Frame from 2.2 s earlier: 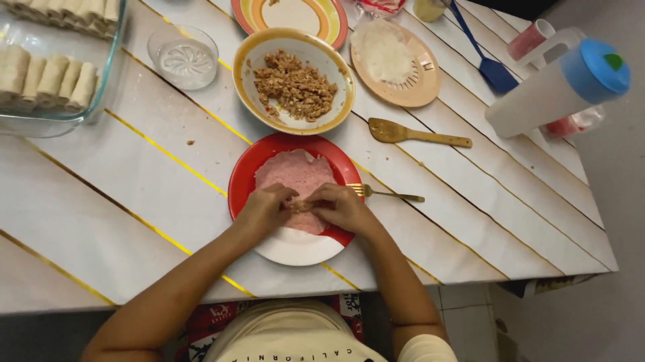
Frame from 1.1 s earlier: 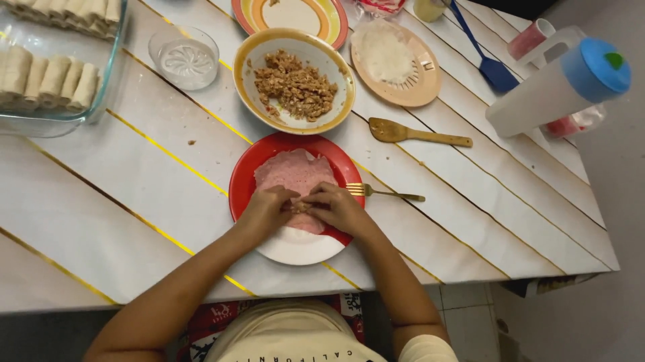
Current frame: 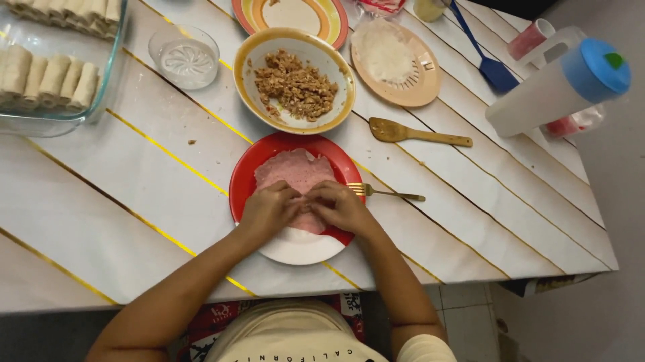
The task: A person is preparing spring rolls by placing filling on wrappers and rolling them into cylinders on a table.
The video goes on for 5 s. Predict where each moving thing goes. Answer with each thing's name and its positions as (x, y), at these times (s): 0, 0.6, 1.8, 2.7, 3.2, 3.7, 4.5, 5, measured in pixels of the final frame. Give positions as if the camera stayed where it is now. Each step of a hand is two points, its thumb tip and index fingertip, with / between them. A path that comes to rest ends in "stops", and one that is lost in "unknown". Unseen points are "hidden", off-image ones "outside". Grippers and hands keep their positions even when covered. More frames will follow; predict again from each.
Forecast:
thin translucent spring roll wrapper: (296, 185) (296, 185) (296, 185) (296, 185) (296, 185) (293, 194) (305, 195) (305, 198)
left hand: (299, 205)/(298, 199) (295, 211)/(296, 205) (297, 211)/(298, 203) (290, 203)/(290, 196) (266, 182)/(267, 175) (244, 164)/(241, 158) (279, 215)/(289, 211) (282, 216)/(292, 209)
right hand: (311, 206)/(305, 199) (312, 209)/(308, 205) (309, 212)/(305, 201) (311, 202)/(307, 194) (309, 206)/(304, 202) (265, 188)/(251, 176) (313, 176)/(302, 174) (291, 172)/(275, 166)

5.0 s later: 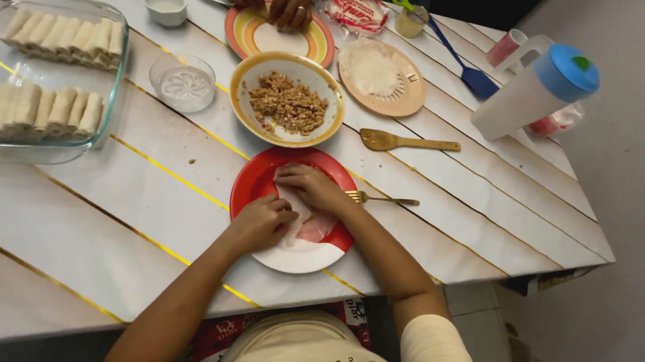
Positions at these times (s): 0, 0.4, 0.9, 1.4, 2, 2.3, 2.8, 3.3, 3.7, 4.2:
thin translucent spring roll wrapper: (304, 209) (303, 199) (301, 202) (307, 205) (306, 207) (294, 204) stops
left hand: (284, 227)/(292, 221) (288, 229)/(292, 216) (289, 213)/(289, 202) (289, 191)/(295, 179) (300, 175)/(300, 177) (286, 177)/(291, 179) (275, 177)/(285, 179) (272, 185)/(275, 185) (272, 190)/(277, 190) (286, 217)/(287, 215)
right hand: (290, 185)/(274, 181) (326, 187)/(320, 184) (319, 199)/(321, 188) (322, 194)/(321, 165) (329, 208)/(328, 175) (301, 220)/(297, 216) (300, 213)/(285, 201) (296, 213)/(284, 200) (295, 213)/(284, 201) (306, 213)/(300, 207)

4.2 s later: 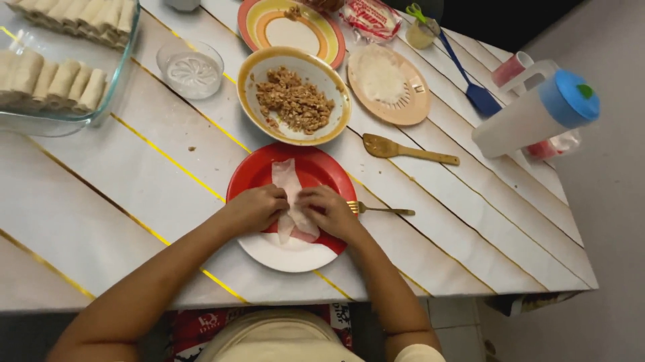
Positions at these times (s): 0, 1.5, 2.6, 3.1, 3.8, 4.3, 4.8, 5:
left hand: (282, 213)/(283, 211) (284, 234)/(285, 215) (285, 212)/(288, 212) (292, 216)/(291, 216) (281, 218)/(284, 217) (276, 225)/(281, 216) stops
right hand: (303, 211)/(297, 205) (308, 218)/(303, 207) (294, 229)/(293, 226) (299, 228)/(296, 226) (305, 229)/(300, 217) (319, 223)/(304, 221) (303, 229)/(299, 231) (301, 233)/(295, 228)

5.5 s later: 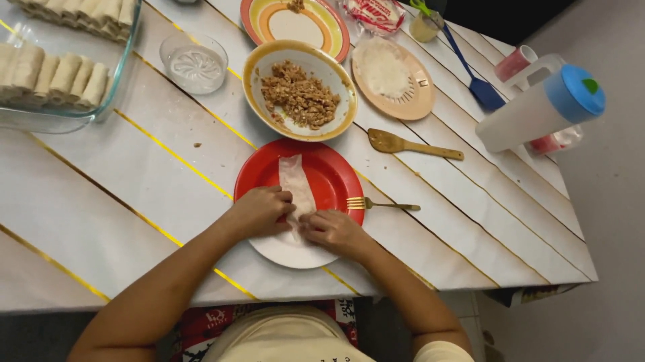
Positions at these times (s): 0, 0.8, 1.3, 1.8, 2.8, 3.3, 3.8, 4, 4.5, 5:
left hand: (287, 227)/(284, 215) (295, 213)/(283, 215) (298, 217)/(286, 214) (295, 210)/(286, 212) (294, 225)/(288, 215) (301, 228)/(294, 217) (290, 214)/(286, 213) stops
right hand: (304, 235)/(304, 234) (307, 221)/(303, 193) (313, 201)/(305, 190) (315, 216)/(311, 189) (310, 213)/(304, 209) (309, 212)/(304, 209) (305, 211)/(302, 205) (304, 207)/(303, 202) (313, 212)/(313, 203) (304, 213)/(302, 210)

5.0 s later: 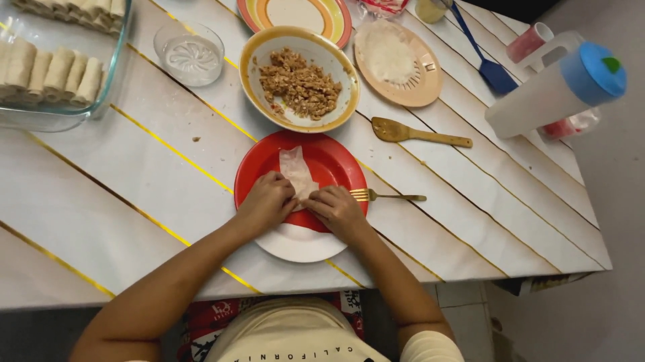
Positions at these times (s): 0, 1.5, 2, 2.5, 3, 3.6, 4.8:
thin translucent spring roll wrapper: (299, 180) (298, 178) (303, 193) stops
left hand: (295, 202)/(288, 205) (297, 209)/(295, 204) (301, 219)/(295, 220) (301, 221)/(295, 221) (302, 222)/(303, 220) (302, 219)/(298, 217) (302, 213)/(300, 210)
right hand: (307, 205)/(304, 202) (309, 205)/(307, 200) (320, 203)/(314, 199) (304, 182)/(303, 177) (311, 163)/(306, 159) (312, 218)/(312, 214) (314, 212)/(312, 209)

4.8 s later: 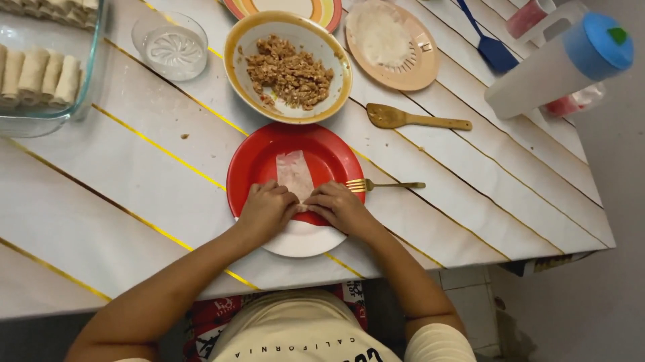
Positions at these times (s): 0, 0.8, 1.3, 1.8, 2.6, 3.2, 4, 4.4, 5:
left hand: (297, 208)/(295, 205) (294, 216)/(296, 202) (294, 209)/(290, 208) (292, 211)/(291, 207) (292, 210)/(291, 201) (292, 207)/(288, 200) (292, 205)/(290, 197) (292, 201)/(290, 193) (290, 198)/(289, 191)
right hand: (309, 207)/(307, 204) (306, 207)/(305, 204) (305, 206)/(302, 201) (304, 203)/(302, 197) (304, 202)/(300, 199) (302, 199)/(303, 197) (299, 198)/(299, 192) (301, 198)/(296, 189) (300, 198)/(295, 186)

